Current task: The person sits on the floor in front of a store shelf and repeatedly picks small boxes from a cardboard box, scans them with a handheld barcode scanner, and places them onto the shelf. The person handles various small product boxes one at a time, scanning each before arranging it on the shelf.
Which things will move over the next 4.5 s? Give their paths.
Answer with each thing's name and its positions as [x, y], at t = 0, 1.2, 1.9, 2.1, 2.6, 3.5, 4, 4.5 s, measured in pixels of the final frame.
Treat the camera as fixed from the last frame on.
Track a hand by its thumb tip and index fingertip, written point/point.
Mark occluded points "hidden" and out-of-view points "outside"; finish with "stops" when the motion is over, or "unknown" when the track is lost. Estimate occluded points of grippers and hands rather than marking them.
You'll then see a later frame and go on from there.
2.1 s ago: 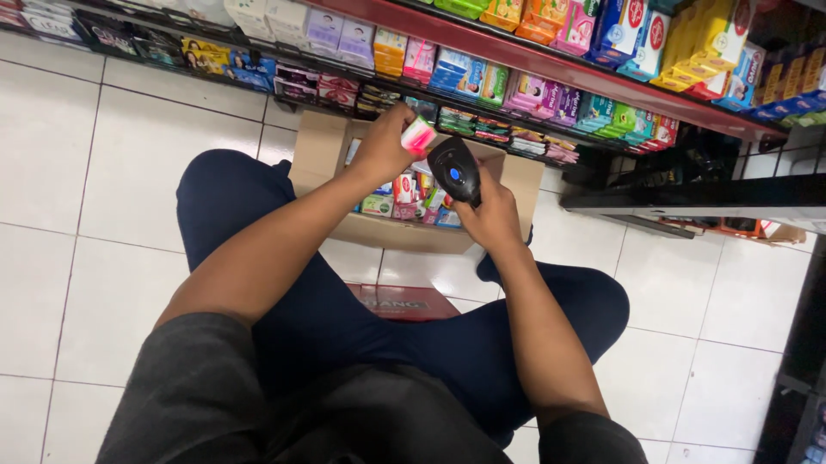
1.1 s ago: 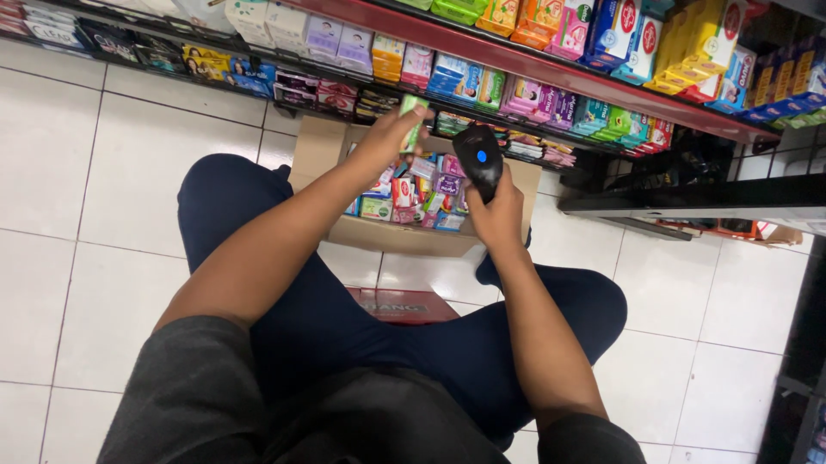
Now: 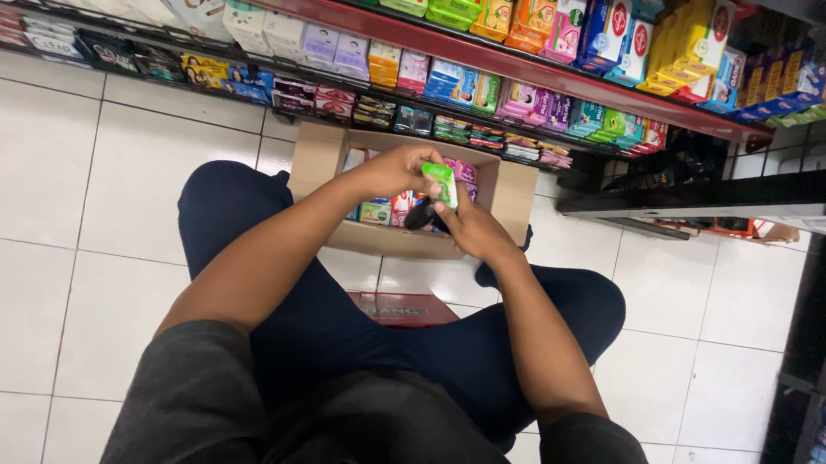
black handheld barcode scanner: [422, 214] [442, 220] [434, 221] [433, 222] [433, 224] [433, 225] [432, 219] [434, 181]
small bright green soap box: [440, 183] [503, 117] [506, 103] [505, 102] [507, 100] [508, 98] [475, 74] [475, 74]
left hand: [438, 190]/[444, 175] [421, 227]/[424, 202] [413, 229]/[416, 207] [414, 230]/[420, 208] [412, 232]/[417, 209] [413, 235]/[416, 207] [410, 228]/[420, 203] [448, 204]/[448, 163]
right hand: [438, 203]/[456, 181] [499, 122]/[488, 126] [502, 113]/[492, 128] [496, 114]/[483, 122] [481, 134]/[501, 106] [474, 143]/[507, 99] [462, 140]/[483, 102] [448, 172]/[436, 181]

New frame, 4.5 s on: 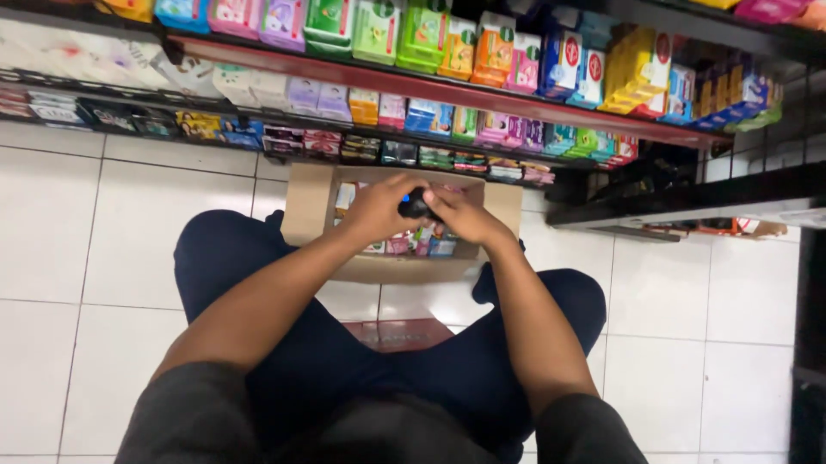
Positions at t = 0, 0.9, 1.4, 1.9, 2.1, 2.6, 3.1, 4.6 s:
black handheld barcode scanner: [416, 205] [427, 213] [419, 208] [419, 209] [421, 205] [428, 191] [428, 183] [424, 177]
pale green and white Dettol soap box: hidden [356, 248] [355, 255] [349, 248] [340, 230] [379, 145] [374, 158] [366, 152]
left hand: [429, 224]/[425, 187] [349, 238]/[349, 236] [357, 251]/[348, 250] [352, 232]/[346, 226] [348, 215]/[345, 210] [364, 159]/[379, 137] [377, 139]/[390, 154] [361, 151]/[366, 129]
right hand: [428, 196]/[419, 206] [422, 210]/[447, 229] [412, 205]/[437, 228] [413, 207]/[438, 225] [417, 203]/[441, 221] [432, 192]/[445, 202] [432, 196]/[441, 184] [447, 172]/[437, 207]

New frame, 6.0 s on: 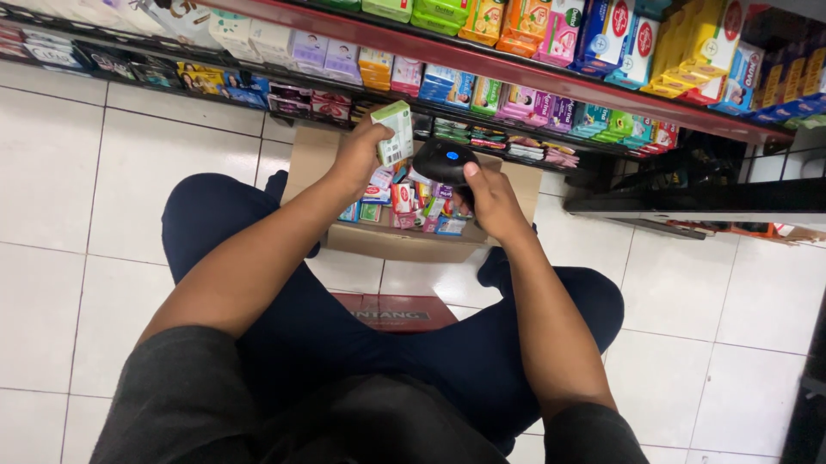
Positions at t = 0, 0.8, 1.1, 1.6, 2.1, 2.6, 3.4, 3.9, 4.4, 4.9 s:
pale green and white Dettol soap box: [394, 133] [398, 137] [399, 138] [400, 139] [401, 140] [404, 141] stops
left hand: [388, 132]/[398, 108] [394, 137]/[402, 111] [394, 137]/[404, 113] [395, 138]/[406, 115] [396, 139]/[407, 117] [398, 140]/[408, 120] stops
right hand: [470, 163]/[459, 200] [465, 165]/[454, 193] [464, 165]/[454, 194] [463, 164]/[452, 190] [460, 166]/[449, 189] [458, 166]/[447, 184] stops

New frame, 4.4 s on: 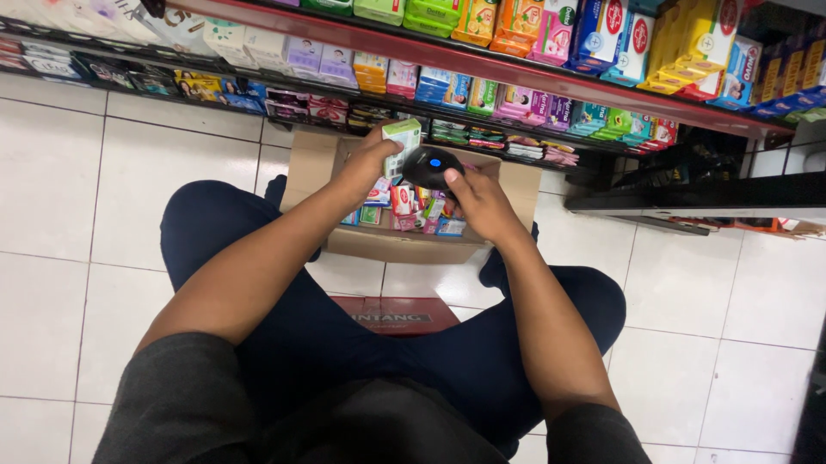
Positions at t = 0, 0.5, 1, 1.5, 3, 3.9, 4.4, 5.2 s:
black handheld barcode scanner: [432, 168] [431, 168] [429, 169] [426, 171] [439, 164] [442, 178] [457, 175] [494, 159]
pale green and white Dettol soap box: [401, 146] [403, 146] [402, 147] [403, 148] [399, 148] [393, 133] [390, 128] [413, 158]
left hand: [397, 147]/[407, 125] [397, 146]/[407, 126] [398, 148]/[409, 128] [398, 150]/[409, 129] [405, 148]/[406, 130] [381, 115]/[397, 113] [376, 114]/[392, 102] [417, 188]/[422, 129]
right hand: [448, 170]/[443, 187] [448, 172]/[443, 186] [446, 172]/[442, 188] [443, 174]/[442, 193] [456, 167]/[449, 180] [462, 181]/[455, 210] [489, 170]/[458, 200] [482, 176]/[476, 169]

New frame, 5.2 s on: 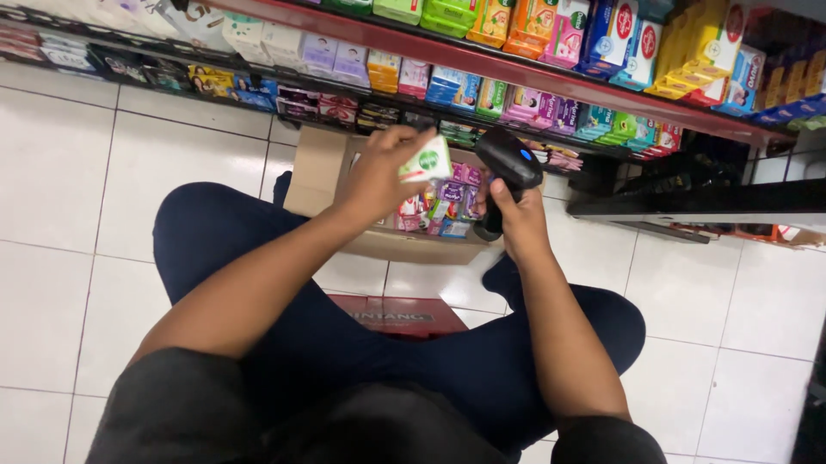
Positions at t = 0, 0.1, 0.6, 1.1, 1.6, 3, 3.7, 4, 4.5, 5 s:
black handheld barcode scanner: [506, 165] [504, 169] [483, 158] [511, 136] [510, 123] [506, 133] [509, 141] [473, 208] [440, 226] [430, 222]
pale green and white Dettol soap box: [425, 161] [428, 173] [435, 200] [437, 178] outside outside outside stops
blue and white soap box: [355, 216] [355, 216] [355, 216] [355, 216] [355, 216] [355, 216] [355, 216] [347, 209] stops
left hand: [427, 191]/[434, 132] [425, 199]/[439, 144] [430, 215]/[432, 166] [416, 179]/[418, 152] outside outside outside/[402, 24] [408, 162]/[393, 168] [353, 186]/[345, 175] [359, 201]/[355, 196]
right hand: [493, 181]/[486, 174] [485, 186]/[484, 173] [451, 192]/[462, 171] [480, 153]/[487, 133] [487, 134]/[486, 132] [489, 140]/[485, 137] [494, 149]/[491, 138] [482, 233]/[486, 208] [447, 245]/[458, 232] [438, 240]/[447, 226]

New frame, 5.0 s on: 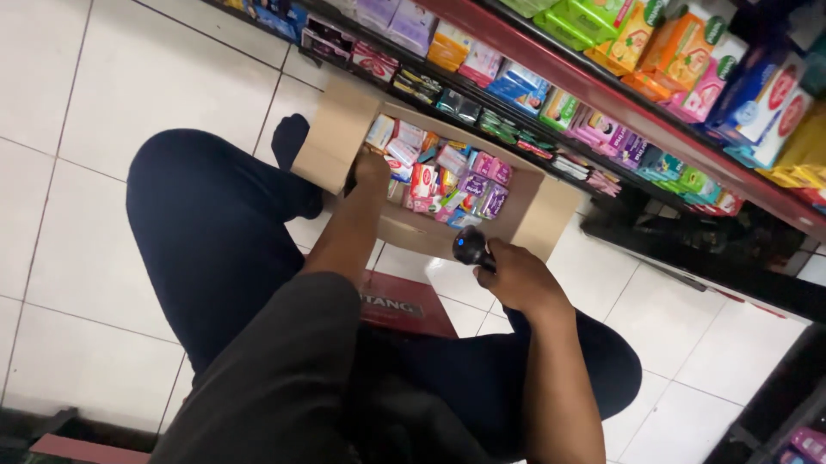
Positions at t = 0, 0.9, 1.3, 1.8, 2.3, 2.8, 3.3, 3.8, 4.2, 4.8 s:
black handheld barcode scanner: [472, 249] [512, 235] [504, 239] [488, 219] [495, 223] [498, 238] [498, 255] stops
blue and white soap box: [365, 175] [447, 250] [459, 220] [480, 224] [480, 229] [450, 201] [442, 211] [442, 215] [460, 231] [462, 233]
left hand: [380, 169]/[376, 161] [424, 112]/[464, 110] [434, 111]/[470, 121] [436, 117]/[470, 94] [440, 121]/[472, 97] [441, 109]/[458, 136] [451, 147]/[447, 168] [449, 151]/[449, 177] [461, 155]/[470, 180] [463, 158]/[469, 183]
right hand: [478, 272]/[490, 257] [510, 268]/[522, 239] [498, 271]/[522, 234] [474, 248]/[476, 235] [479, 251]/[482, 236] [511, 268]/[519, 232] [508, 281]/[505, 243] [514, 265]/[508, 241] [518, 260]/[509, 236] [514, 265]/[506, 237]

